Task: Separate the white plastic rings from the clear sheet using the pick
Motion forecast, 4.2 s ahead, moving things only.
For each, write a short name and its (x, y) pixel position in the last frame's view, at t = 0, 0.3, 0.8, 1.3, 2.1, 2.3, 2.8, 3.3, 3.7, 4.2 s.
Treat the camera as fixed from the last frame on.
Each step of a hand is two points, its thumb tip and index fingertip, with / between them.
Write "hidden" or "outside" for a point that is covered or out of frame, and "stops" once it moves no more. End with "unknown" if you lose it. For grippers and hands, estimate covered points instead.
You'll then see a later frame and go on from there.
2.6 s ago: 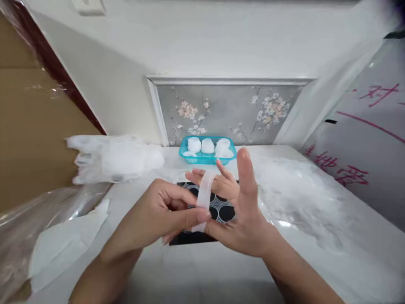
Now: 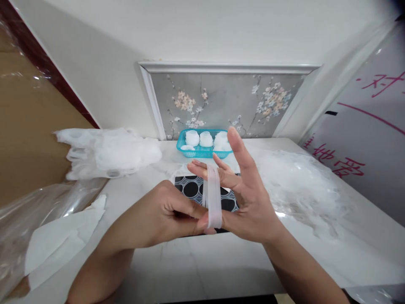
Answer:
stack of white plastic rings: (213, 197) (210, 195) (209, 183) (216, 183) (187, 139) (186, 143) (186, 146) (186, 145) (189, 145) (189, 147)
left hand: (207, 228)/(211, 233) (201, 207)/(209, 207) (212, 200)/(214, 205) (214, 203)/(204, 218) (166, 193)/(169, 184) (169, 193)/(172, 185) (165, 188)/(169, 186) (183, 146)/(181, 143) stops
right hand: (198, 219)/(197, 168) (196, 223)/(194, 170) (201, 198)/(227, 143) (213, 170)/(220, 158) (184, 148)/(186, 142) (185, 151)/(186, 146) (187, 150)/(184, 147) (187, 152)/(183, 148) (187, 147)/(185, 145) (189, 150)/(191, 146)

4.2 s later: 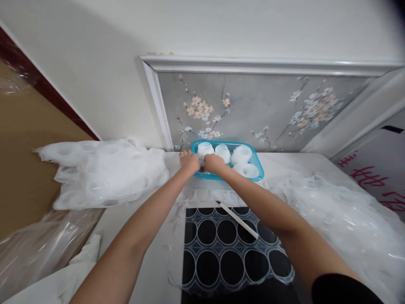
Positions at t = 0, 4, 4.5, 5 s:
white-handled pick: (238, 220) hidden (287, 222) (262, 230)

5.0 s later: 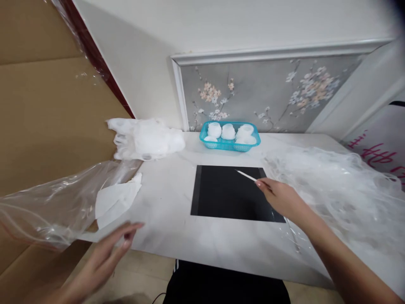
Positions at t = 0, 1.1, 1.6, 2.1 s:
white-handled pick: (252, 178) (218, 141) (198, 117) (253, 138)
clear sheet with white rings: hidden (148, 118) (162, 132) (180, 134)
left hand: (134, 238)/(144, 226) (140, 94)/(140, 98) (168, 124)/(166, 131) (128, 84)/(119, 95)
right hand: (259, 183)/(256, 186) (210, 151)/(219, 159) (178, 129)/(192, 132) (239, 144)/(248, 151)

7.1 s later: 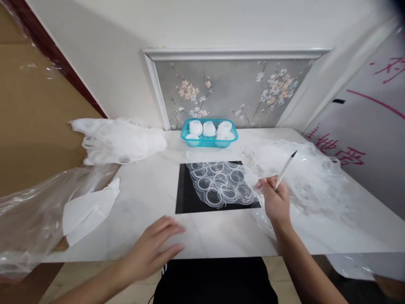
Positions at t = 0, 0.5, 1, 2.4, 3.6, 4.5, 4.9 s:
white-handled pick: (285, 171) (382, 111) hidden (238, 141) (245, 163) (256, 178) (255, 186)
clear sheet with white rings: (223, 182) (231, 157) (223, 131) (210, 170) stops
left hand: (176, 245)/(185, 229) (174, 151)/(174, 156) (79, 53)/(97, 65) (171, 155)/(171, 157) (177, 169)/(176, 168) (169, 189)/(171, 182) (165, 184)/(167, 187)
right hand: (263, 179)/(271, 188) (325, 129)/(343, 138) outside (238, 152)/(243, 153) (234, 167)/(236, 164) (245, 183)/(245, 177) (255, 188)/(251, 188)

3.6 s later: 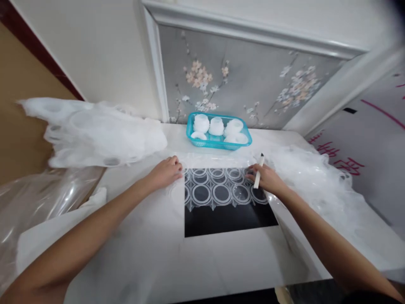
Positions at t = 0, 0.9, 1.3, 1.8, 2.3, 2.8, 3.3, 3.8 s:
white-handled pick: (259, 171) (274, 192) (271, 199) (287, 205) (243, 201) (203, 193) (196, 212) (200, 200)
clear sheet with white rings: (217, 177) (217, 176) (217, 177) (220, 184) stops
left hand: (181, 175)/(180, 174) (174, 203)/(176, 193) (170, 198)/(171, 200) (170, 213)/(171, 214) (191, 245)/(190, 227) (192, 251)/(186, 223) (193, 245)/(188, 220) (192, 243)/(187, 223)
right hand: (246, 175)/(248, 171) (261, 196)/(261, 189) (271, 201)/(266, 201) (282, 208)/(280, 209) (235, 196)/(220, 194) (192, 207)/(194, 208) (190, 220)/(186, 221) (191, 215)/(186, 217)

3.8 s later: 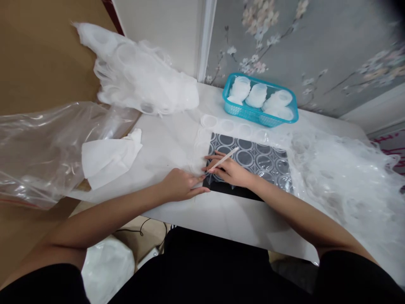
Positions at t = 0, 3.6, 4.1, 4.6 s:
white-handled pick: (222, 160) (316, 176) (259, 168) (250, 169)
right hand: (211, 171)/(205, 171) (288, 169)/(276, 167) (243, 173)/(236, 173) (232, 175)/(226, 175)

